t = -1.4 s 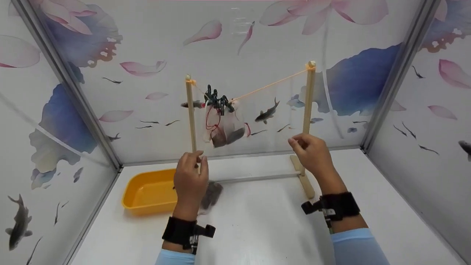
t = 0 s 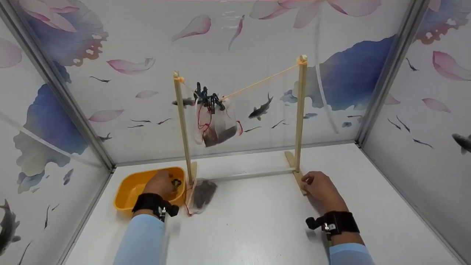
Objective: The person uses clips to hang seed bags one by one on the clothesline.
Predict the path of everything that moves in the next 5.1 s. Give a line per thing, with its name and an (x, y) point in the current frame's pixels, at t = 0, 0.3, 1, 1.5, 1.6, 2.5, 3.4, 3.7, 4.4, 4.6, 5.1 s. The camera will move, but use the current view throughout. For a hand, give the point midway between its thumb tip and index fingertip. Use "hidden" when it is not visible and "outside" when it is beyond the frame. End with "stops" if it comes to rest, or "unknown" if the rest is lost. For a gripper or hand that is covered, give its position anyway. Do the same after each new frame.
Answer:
dark green clip: (177, 183) (175, 178) (173, 167) (192, 165) (201, 166) (236, 175) (251, 167) (252, 167) (256, 167) (257, 165) (264, 151)
mesh seed bag with red drawstring: (202, 194) (202, 194) (202, 194) (202, 194) (202, 194) (202, 194) (207, 190) (218, 195) (234, 193) (237, 188) (242, 174)
right hand: (305, 185) (305, 184) (305, 184) (305, 184) (305, 183) (246, 175) (260, 170) (261, 170) (265, 169) (268, 167) (275, 150)

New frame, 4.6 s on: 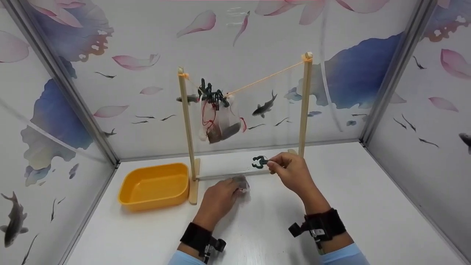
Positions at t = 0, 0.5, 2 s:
dark green clip: (261, 162) (268, 148) (242, 97)
mesh seed bag with red drawstring: (240, 185) (245, 171) (240, 122)
left hand: (244, 190) (244, 153) (233, 103)
right hand: (271, 164) (278, 147) (246, 94)

